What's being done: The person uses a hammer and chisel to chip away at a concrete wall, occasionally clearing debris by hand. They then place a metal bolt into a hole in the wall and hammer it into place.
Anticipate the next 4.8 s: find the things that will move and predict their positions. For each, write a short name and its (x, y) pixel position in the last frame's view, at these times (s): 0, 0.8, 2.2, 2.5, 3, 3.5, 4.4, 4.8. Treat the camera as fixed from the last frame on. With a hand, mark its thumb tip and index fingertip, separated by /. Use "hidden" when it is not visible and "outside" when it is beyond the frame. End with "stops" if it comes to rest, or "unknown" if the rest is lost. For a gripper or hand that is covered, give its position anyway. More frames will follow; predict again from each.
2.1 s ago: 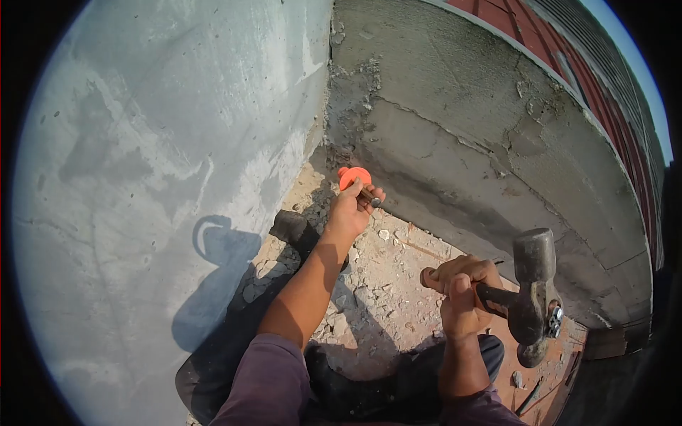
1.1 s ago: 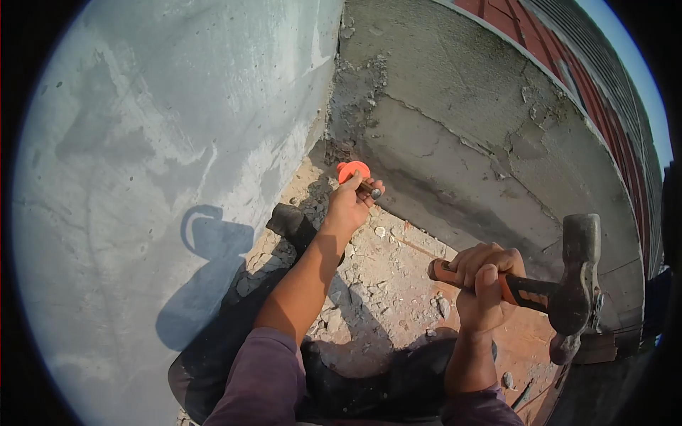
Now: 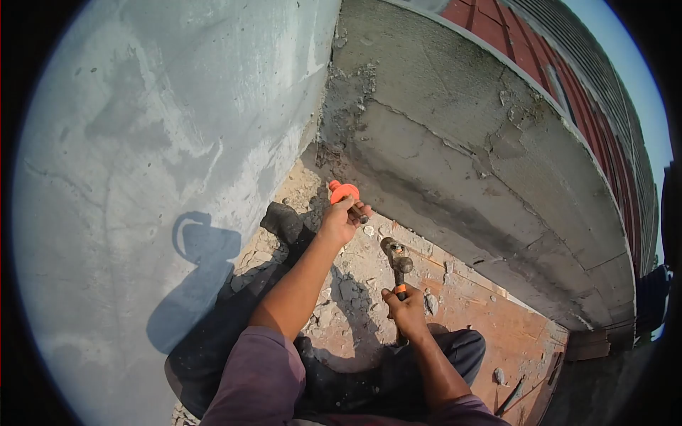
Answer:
steel chisel with orange hand guard: (344, 196) (344, 189) (340, 177) (338, 174) (343, 181) (341, 174) (332, 214) (313, 233)
ball-peen hammer with orange and black handle: (401, 288) (417, 312) (480, 299) (393, 255) (394, 259) (388, 261) (407, 319) (403, 324)
left hand: (350, 195)/(357, 200) (346, 190)/(356, 192) (341, 175)/(351, 180) (339, 173)/(349, 176) (344, 173)/(354, 178) (344, 170)/(355, 175) (341, 221)/(340, 223) (320, 244)/(315, 252)
right hand: (384, 292)/(389, 301) (391, 293)/(392, 298) (444, 258)/(440, 265) (376, 257)/(383, 268) (375, 257)/(380, 267) (369, 255)/(375, 264) (397, 313)/(397, 319) (407, 311)/(401, 314)

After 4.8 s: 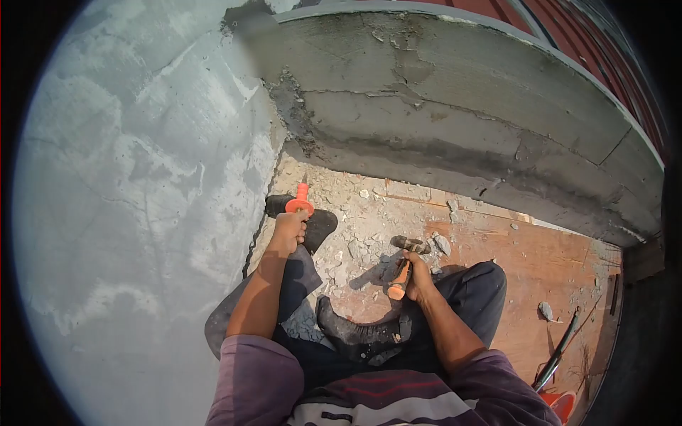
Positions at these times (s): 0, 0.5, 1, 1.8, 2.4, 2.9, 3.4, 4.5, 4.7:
steel chisel with orange hand guard: (299, 206) (300, 229) (315, 242) (341, 258) (332, 277) (352, 280) (343, 282) (343, 294) (350, 284)
ball-peen hammer with orange and black handle: (405, 266) (401, 274) (400, 281) (400, 282) (399, 277) (400, 280) stops
left hand: (308, 212)/(306, 220) (304, 238)/(302, 244) (316, 253)/(313, 258) (343, 269)/(341, 276) (336, 288)/(337, 296) (354, 294)/(356, 298) (347, 297)/(350, 298) (349, 307)/(352, 310) (354, 297)/(358, 301)
right hand: (405, 252)/(402, 257) (399, 260)/(397, 268) (397, 270)/(398, 278) stops

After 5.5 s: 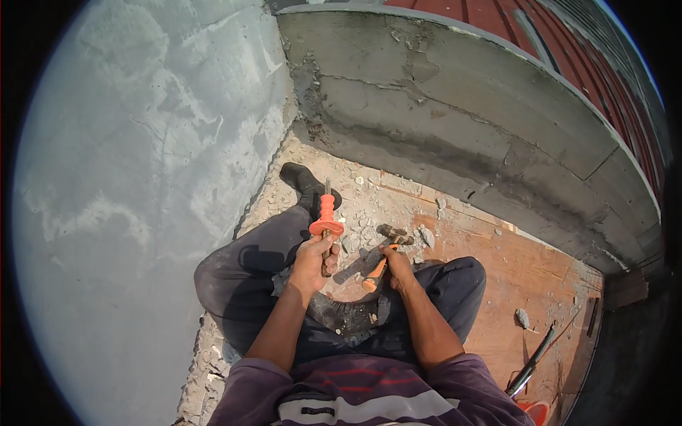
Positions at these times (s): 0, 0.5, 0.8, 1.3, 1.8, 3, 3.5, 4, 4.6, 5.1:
steel chisel with orange hand guard: (326, 227) (320, 242) (318, 211) (298, 196) stops
ball-peen hammer with orange and black handle: (385, 259) (383, 255) (387, 256) (388, 251) (375, 247) (370, 251) (370, 250) (370, 250) (368, 252) (362, 258)
left hand: (329, 236)/(335, 237) (323, 245)/(328, 253) (317, 222)/(315, 229) (299, 202)/(299, 204) (304, 207)/(301, 213) stops
right hand: (383, 246)/(382, 253) (384, 243)/(382, 251) (387, 243)/(383, 250) (386, 243)/(383, 253) (375, 237)/(373, 249) (371, 240)/(370, 252) (369, 241)/(370, 253) (369, 241)/(369, 252) (367, 245)/(366, 256) (354, 256)/(367, 266)

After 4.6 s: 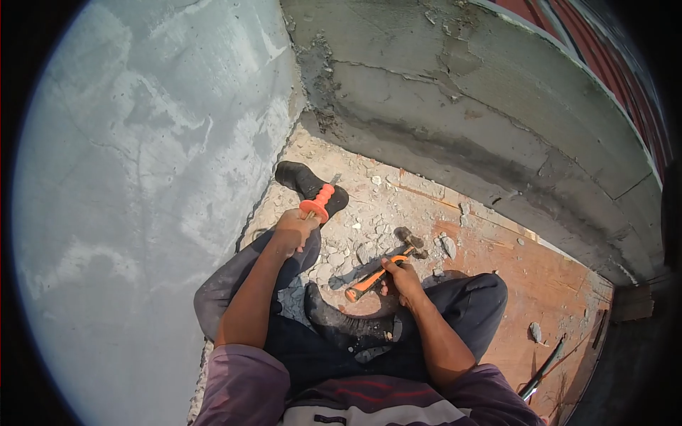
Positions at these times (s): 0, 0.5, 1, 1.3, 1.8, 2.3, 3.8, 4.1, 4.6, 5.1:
steel chisel with orange hand guard: (314, 209) (313, 210) (312, 210) (312, 211) (312, 211) (314, 212) (317, 218) (321, 224) (342, 225) (333, 172)
ball-peen hammer with orange and black handle: (386, 267) (379, 274) (361, 289) (361, 289) (361, 289) (379, 275) (404, 280) (405, 279) (408, 281) (421, 262)
left hand: (319, 218)/(311, 228) (320, 219)/(313, 227) (320, 219)/(311, 228) (319, 219)/(312, 227) (318, 222)/(313, 228) (319, 222)/(313, 230) (316, 226)/(314, 234) (322, 231)/(320, 239) (336, 230)/(341, 242) (335, 179)/(339, 180)
right hand: (385, 260)/(384, 271) (371, 273)/(384, 282) outside unknown

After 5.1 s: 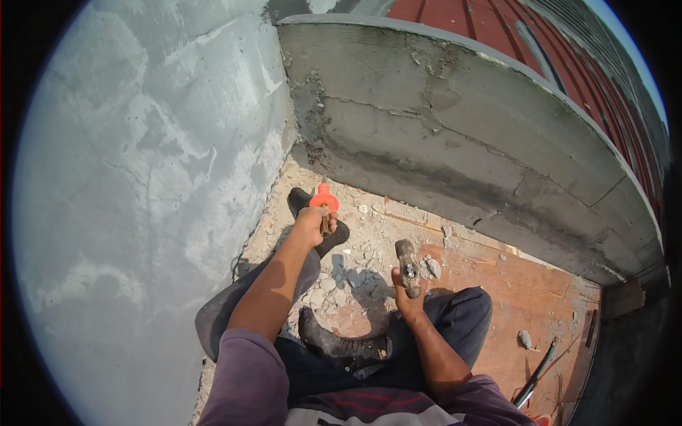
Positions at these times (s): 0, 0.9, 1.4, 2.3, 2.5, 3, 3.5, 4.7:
steel chisel with orange hand guard: (324, 202) (317, 185) (320, 182) (314, 177) stops
ball-peen hammer with orange and black handle: (409, 281) (390, 272) (389, 264) (347, 262) (336, 242) (334, 275) (343, 273) (349, 265)
left hand: (326, 208)/(329, 210) (317, 189)/(324, 192) (321, 185)/(328, 187) (311, 179)/(320, 182) (310, 180)/(317, 184) (310, 178)/(319, 182) stops
right hand: (393, 275)/(396, 273) (378, 275)/(383, 281) (375, 266)/(380, 269) (342, 244)/(351, 245) (340, 249)/(345, 245) (335, 259)/(340, 256) (336, 247)/(344, 250) (336, 246)/(346, 247)

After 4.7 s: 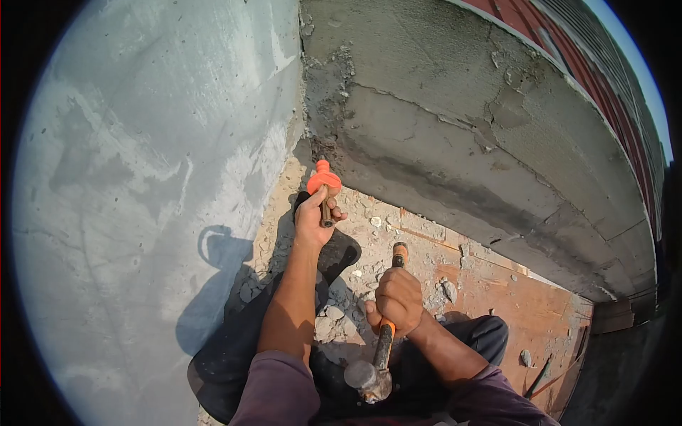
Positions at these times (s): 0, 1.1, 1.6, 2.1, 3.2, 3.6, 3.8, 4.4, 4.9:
steel chisel with orange hand guard: (324, 184) (338, 187) (349, 176) (345, 165) (342, 159) (342, 161) (343, 160) stops
ball-peen hammer with orange and black handle: (388, 326) (398, 290) (402, 251) (391, 235) (403, 249) (393, 234) (480, 234) (510, 223) (455, 234)
left hand: (320, 187)/(335, 189) (341, 189)/(349, 193) (355, 178)/(362, 185) (347, 161)/(360, 168) (344, 157)/(360, 159) (345, 155)/(360, 160) (345, 155)/(363, 162) (346, 159)/(362, 164) (346, 161)/(363, 166)
right hand: (365, 295)/(380, 297) (386, 283)/(402, 289) (393, 250)/(397, 264) (376, 235)/(383, 250) (382, 252)/(390, 263) (374, 235)/(380, 245) (448, 237)/(452, 246) (483, 211)/(484, 227) (429, 233)/(435, 241)

